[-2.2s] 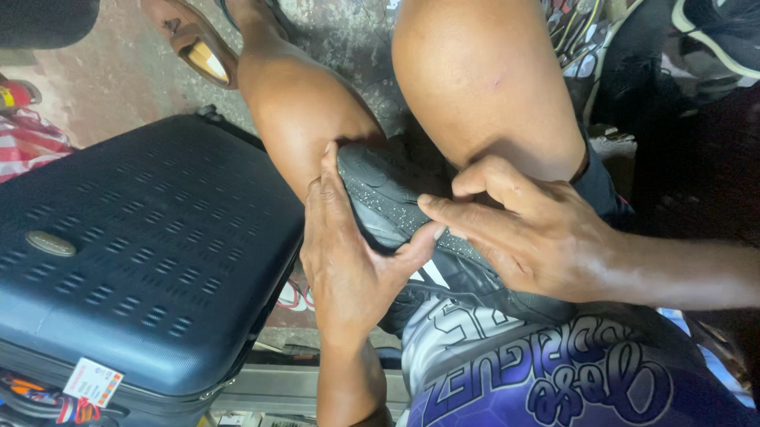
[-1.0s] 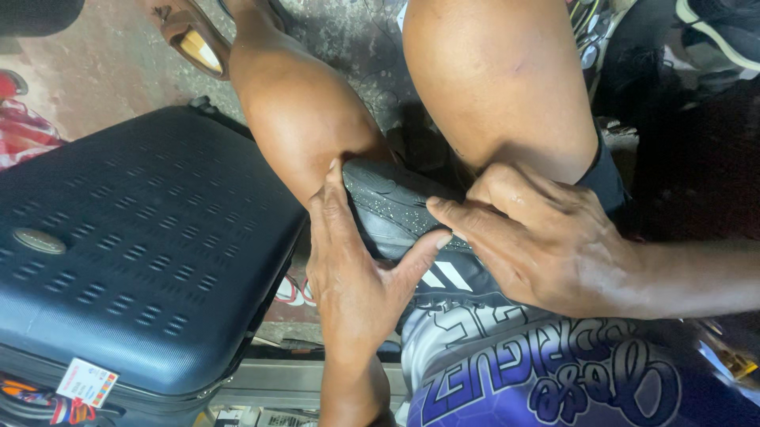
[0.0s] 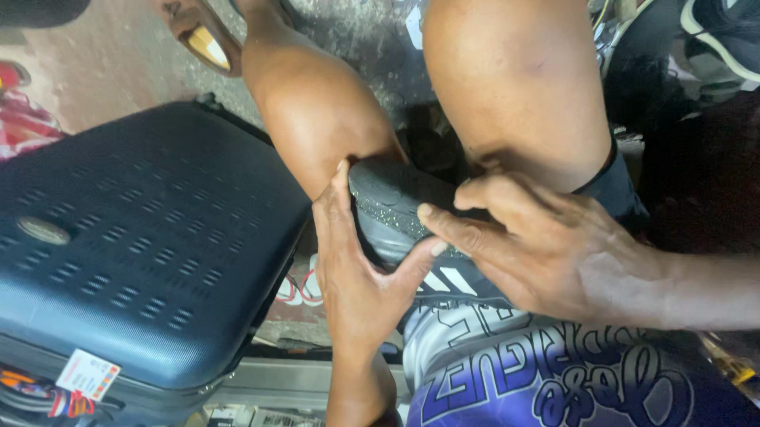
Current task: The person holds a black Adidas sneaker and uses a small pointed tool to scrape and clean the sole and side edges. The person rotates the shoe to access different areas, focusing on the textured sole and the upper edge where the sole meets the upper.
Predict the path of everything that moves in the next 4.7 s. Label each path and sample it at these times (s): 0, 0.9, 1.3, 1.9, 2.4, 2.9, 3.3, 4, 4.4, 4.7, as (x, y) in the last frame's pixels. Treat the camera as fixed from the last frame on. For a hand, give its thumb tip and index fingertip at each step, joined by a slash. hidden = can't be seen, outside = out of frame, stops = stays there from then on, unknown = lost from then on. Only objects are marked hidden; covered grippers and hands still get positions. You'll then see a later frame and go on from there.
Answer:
black Adidas sneaker with white stripes: (413, 228) (404, 229) (400, 228) (408, 239) (392, 235) (381, 218) (380, 214) (376, 212) (383, 223) (391, 222)
small pointed tool with wooden handle: hidden (414, 208) (410, 211) (452, 238) (449, 259) (435, 235) (419, 222) (415, 226) (448, 227) (431, 212)
left hand: (447, 238)/(339, 158) (439, 232)/(337, 166) (437, 232)/(336, 168) (379, 291)/(400, 285) (394, 268)/(381, 233) (401, 246)/(380, 220) (397, 238)/(380, 215) (398, 239)/(384, 217) (415, 247)/(395, 219) (372, 263)/(365, 212)
right hand: (474, 259)/(433, 214) (444, 248)/(417, 206) (436, 247)/(412, 209) (436, 238)/(416, 208) (454, 261)/(438, 246) (443, 239)/(426, 222) (435, 229)/(414, 213) (434, 231)/(403, 206) (426, 225)/(397, 197) (435, 223)/(399, 194)

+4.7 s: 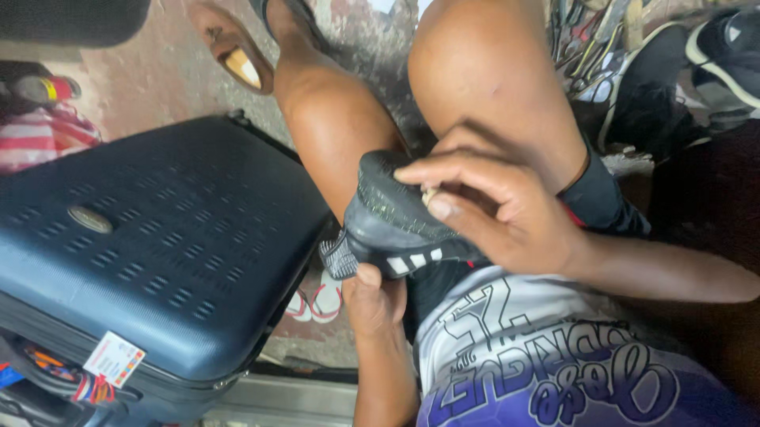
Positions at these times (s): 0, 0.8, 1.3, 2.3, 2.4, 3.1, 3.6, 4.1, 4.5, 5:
black Adidas sneaker with white stripes: (398, 218) (387, 218) (391, 217) (387, 215) (386, 214) (375, 217) (371, 212) (390, 219) (384, 200) (389, 188)
small pointed tool with wooden handle: (431, 196) (433, 242) (446, 244) (430, 231) (427, 230) hidden hidden (431, 213) (463, 222) (459, 225)
left hand: (378, 253)/(374, 209) (349, 242)/(360, 203) (355, 245)/(364, 204) (352, 244)/(362, 207) (353, 244)/(363, 207) (360, 240)/(365, 208) (360, 240)/(365, 208) (323, 264)/(358, 213) (338, 245)/(359, 198) (331, 240)/(359, 195)
right hand: (434, 206)/(404, 179) (441, 245)/(418, 220) (451, 250)/(428, 220) (441, 241)/(417, 209) (442, 241)/(417, 210) (421, 239)/(389, 202) (410, 238)/(374, 201) (436, 220)/(400, 191) (467, 224)/(446, 194) (466, 236)/(445, 207)

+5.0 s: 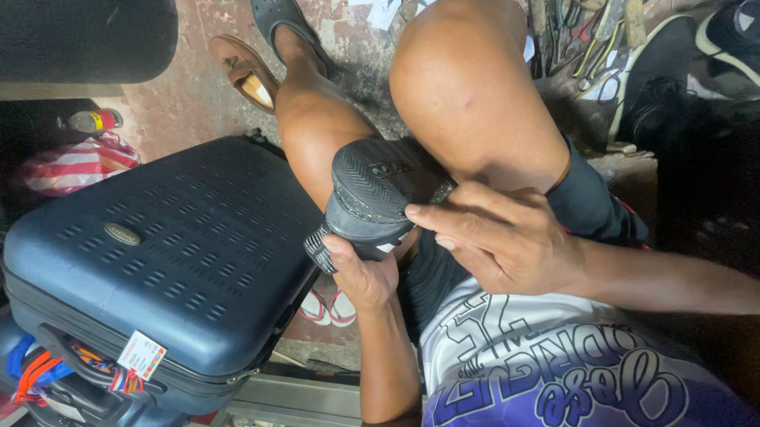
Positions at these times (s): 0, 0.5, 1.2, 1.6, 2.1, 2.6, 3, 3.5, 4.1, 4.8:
black Adidas sneaker with white stripes: (380, 193) (378, 198) (383, 196) (377, 193) (376, 192) (376, 192) (375, 189) (364, 200) (383, 189) (392, 195)
small pointed tool with wooden handle: (435, 225) (420, 219) (427, 209) (430, 231) (417, 221) (403, 210) (405, 212) (406, 215) (408, 218) (429, 218)
left hand: (326, 245)/(353, 200) (370, 240)/(374, 204) (325, 235)/(362, 192) (316, 239)/(347, 194) (357, 243)/(354, 199) (361, 232)/(358, 197) (362, 232)/(362, 197) (329, 261)/(244, 256) (415, 216)/(342, 157) (427, 233)/(348, 179)
right hand: (445, 236)/(418, 209) (447, 232)/(416, 204) (434, 217)/(409, 186) (438, 237)/(415, 216) (440, 229)/(411, 207) (436, 234)/(399, 204) (425, 230)/(393, 203) (433, 219)/(404, 193) (434, 239)/(415, 209) (454, 232)/(435, 206)

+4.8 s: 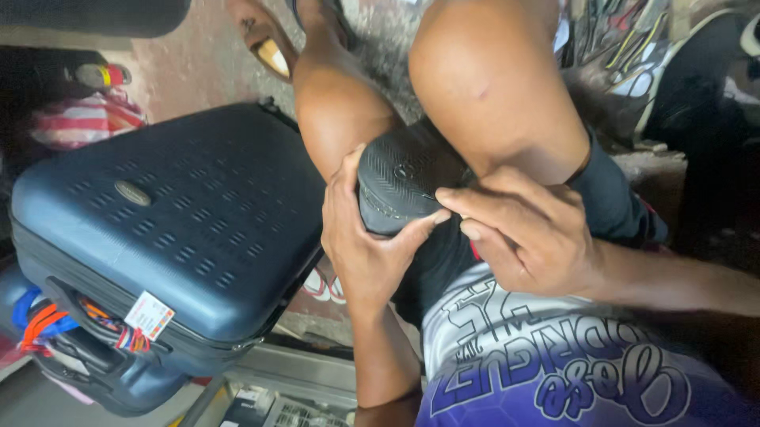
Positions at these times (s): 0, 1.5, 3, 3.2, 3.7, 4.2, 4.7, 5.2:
black Adidas sneaker with white stripes: (404, 176) (398, 178) (405, 176) (404, 178) (404, 178) (400, 173) (406, 155) (411, 151)
small pointed tool with wooden handle: (442, 200) (407, 215) (441, 220) (440, 222) (436, 223) (437, 215) (438, 207) (438, 209)
left hand: (438, 216)/(359, 157) (430, 203)/(347, 163) (450, 202)/(362, 152) (448, 202)/(361, 152) (452, 199)/(359, 152) (444, 209)/(345, 142) (460, 184)/(361, 141) (464, 180)/(371, 144)
right hand: (467, 216)/(449, 187) (443, 243)/(417, 212) (451, 246)/(423, 219) (451, 247)/(423, 220) (448, 251)/(420, 220) (451, 246)/(421, 216) (473, 232)/(444, 207) (463, 223)/(443, 206)

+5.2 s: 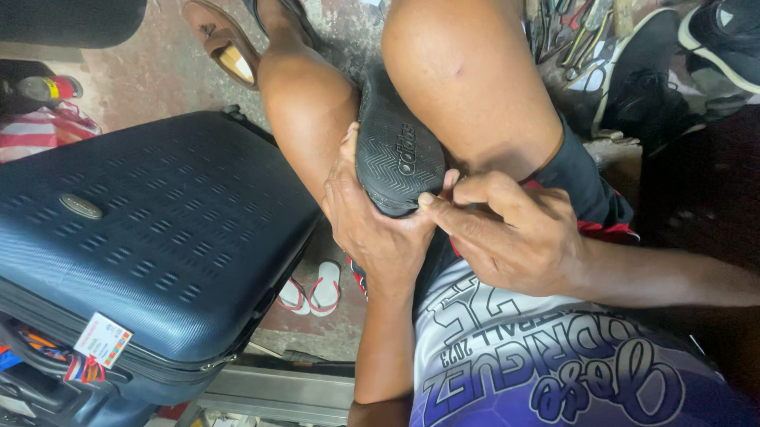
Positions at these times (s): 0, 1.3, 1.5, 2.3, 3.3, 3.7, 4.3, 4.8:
black Adidas sneaker with white stripes: (398, 145) (400, 147) (401, 147) (401, 147) (402, 142) (402, 147) (402, 140) (396, 129)
small pointed tool with wooden handle: (427, 203) (438, 207) (436, 207) (432, 208) (443, 192) (431, 192) (463, 186) (406, 173)
left hand: (452, 174)/(357, 138) (457, 185)/(356, 140) (454, 181)/(356, 137) (460, 176)/(361, 143) (434, 171)/(355, 143) (447, 179)/(355, 126) (446, 172)/(356, 136) (437, 172)/(373, 146)
right hand: (452, 217)/(432, 199) (463, 221)/(443, 198) (468, 224)/(441, 204) (458, 228)/(437, 201) (452, 227)/(425, 192) (465, 217)/(441, 190) (467, 212)/(444, 188) (441, 208)/(415, 175)

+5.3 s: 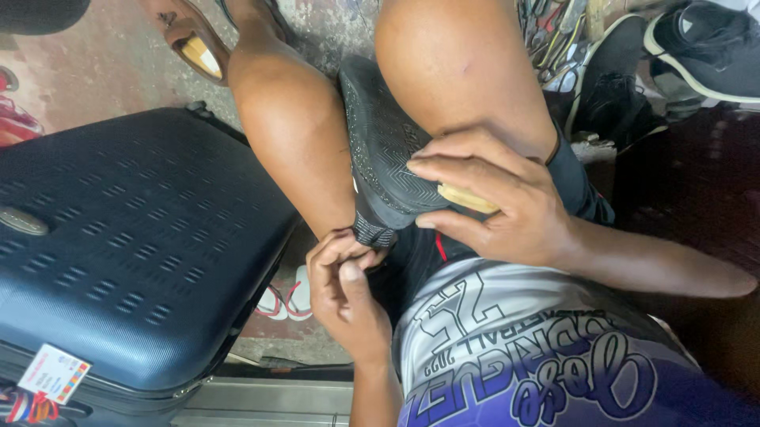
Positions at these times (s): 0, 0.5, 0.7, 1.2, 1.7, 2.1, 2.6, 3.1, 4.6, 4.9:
black Adidas sneaker with white stripes: (384, 152) (385, 162) (387, 172) (369, 143) (370, 151) (370, 148) (369, 143) (367, 144) (352, 141) (342, 141)
small pointed tool with wooden handle: (465, 198) (483, 193) (493, 207) (479, 182) (446, 193) (446, 193) (442, 188) (439, 185) (446, 191) (455, 190)
left hand: (348, 261)/(349, 239) (333, 259)/(364, 203) (342, 246)/(374, 188) (360, 206)/(355, 169) (364, 208)/(359, 167) (378, 213)/(358, 166) (394, 208)/(366, 166) (396, 207)/(371, 172) (407, 211)/(370, 175) (414, 210)/(382, 182)
right hand: (426, 223)/(419, 166) (438, 211)/(439, 159) (442, 222)/(452, 176) (473, 193)/(459, 157) (466, 207)/(450, 181) (471, 202)/(449, 180) (466, 203)/(451, 175) (464, 203)/(447, 176) (476, 207)/(455, 179) (485, 202)/(466, 183)

